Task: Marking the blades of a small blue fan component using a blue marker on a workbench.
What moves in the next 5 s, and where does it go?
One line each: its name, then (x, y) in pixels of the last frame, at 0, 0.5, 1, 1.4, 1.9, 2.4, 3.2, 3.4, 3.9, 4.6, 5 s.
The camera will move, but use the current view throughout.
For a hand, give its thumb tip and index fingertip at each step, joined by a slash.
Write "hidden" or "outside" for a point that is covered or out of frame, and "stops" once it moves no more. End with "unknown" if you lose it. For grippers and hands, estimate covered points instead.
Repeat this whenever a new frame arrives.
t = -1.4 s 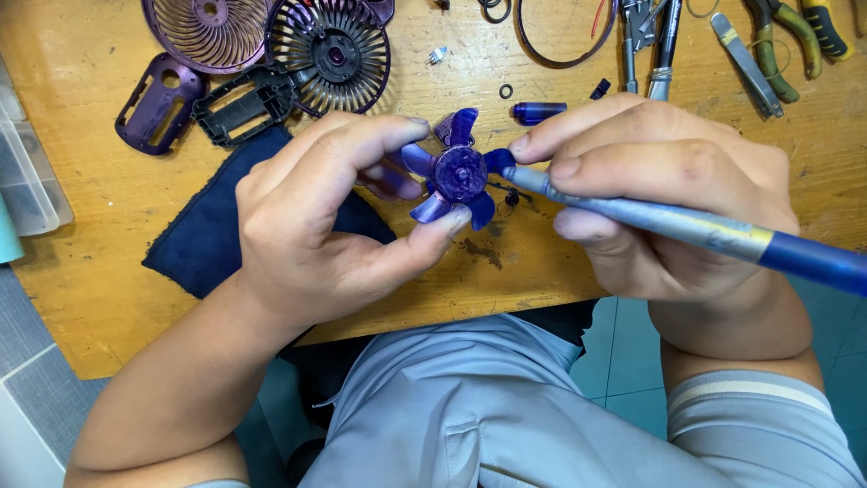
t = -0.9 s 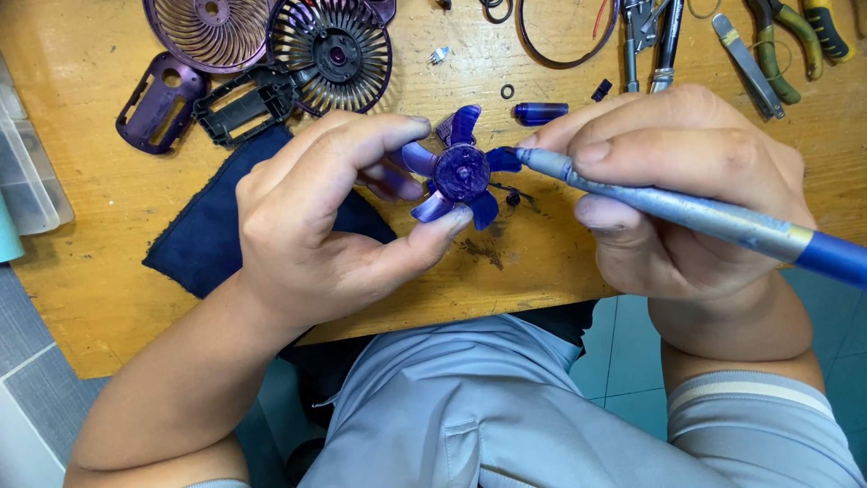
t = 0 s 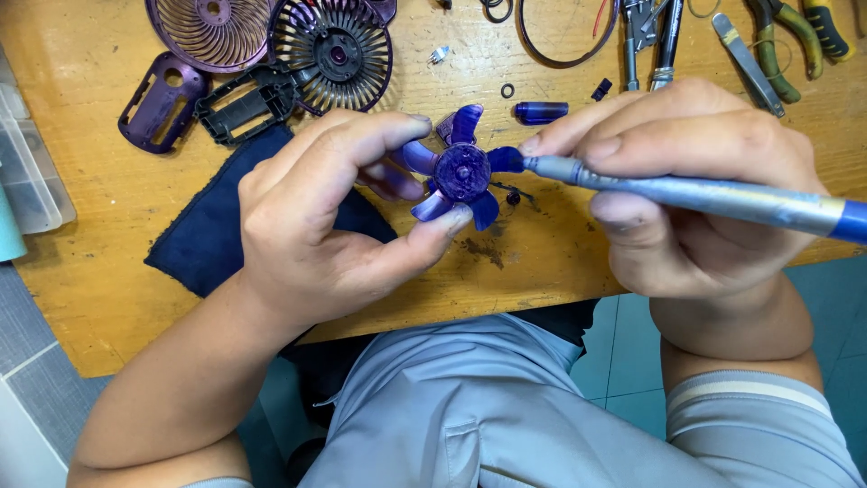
gray and blue marker: (711, 197) (708, 209) (697, 223) (718, 192) (708, 224) (701, 230) (709, 221) (702, 219) (706, 218) (710, 212) (708, 222)
right hand: (609, 200)/(599, 157) (606, 201)/(598, 159) (589, 205)/(584, 170) (624, 196)/(615, 152) (596, 202)/(597, 172) (590, 209)/(592, 177) (601, 206)/(598, 173) (602, 210)/(599, 174) (608, 205)/(603, 170) (603, 196)/(600, 162) (607, 211)/(597, 173)

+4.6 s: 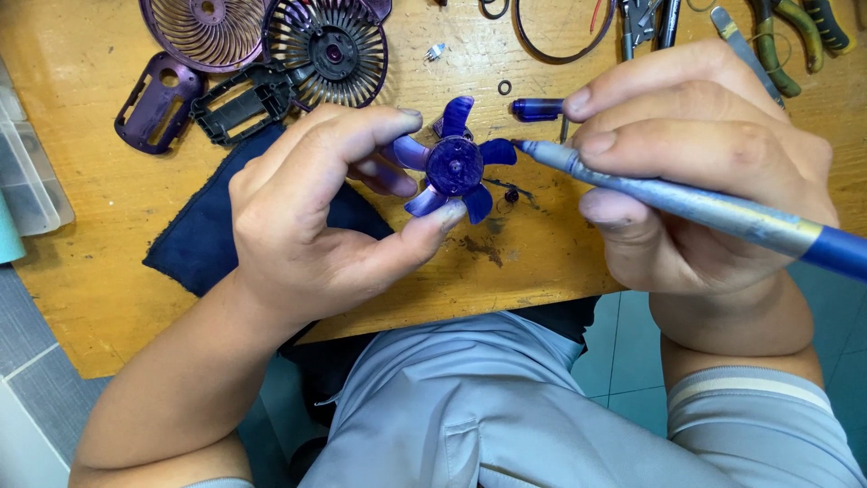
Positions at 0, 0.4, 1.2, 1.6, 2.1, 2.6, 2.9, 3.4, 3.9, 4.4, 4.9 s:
small blue-purple five-blade fan propeller: (454, 164) (454, 165) (453, 160) (503, 133) (485, 188) (471, 160) (431, 120) (382, 195) stops
gray and blue marker: (704, 207) (703, 217) (607, 152) (680, 113) (656, 137) (724, 176) (571, 111) (495, 130) (531, 205) (469, 267) (494, 257)
dark blue marker cap: (538, 108) (538, 108) (538, 108) (538, 108) (538, 108) (538, 108) (538, 108) (549, 147) (561, 190) (575, 236) (555, 249)
left hand: (461, 195)/(412, 120) (461, 195)/(413, 122) (487, 239)/(408, 168) (483, 238)/(411, 113) (472, 236)/(444, 125) (470, 208)/(423, 115) (422, 167)/(392, 83) (370, 225)/(351, 157) (494, 280)/(456, 173) (461, 312)/(466, 282) (490, 290)/(488, 256)
right hand: (598, 192)/(595, 158) (601, 207)/(592, 169) (507, 181)/(575, 109) (550, 138)/(639, 61) (537, 176)/(607, 92) (644, 156)/(624, 88) (534, 91)/(531, 49) (507, 130)/(492, 94) (548, 188)/(533, 173) (599, 213)/(632, 172) (562, 224)/(587, 205)

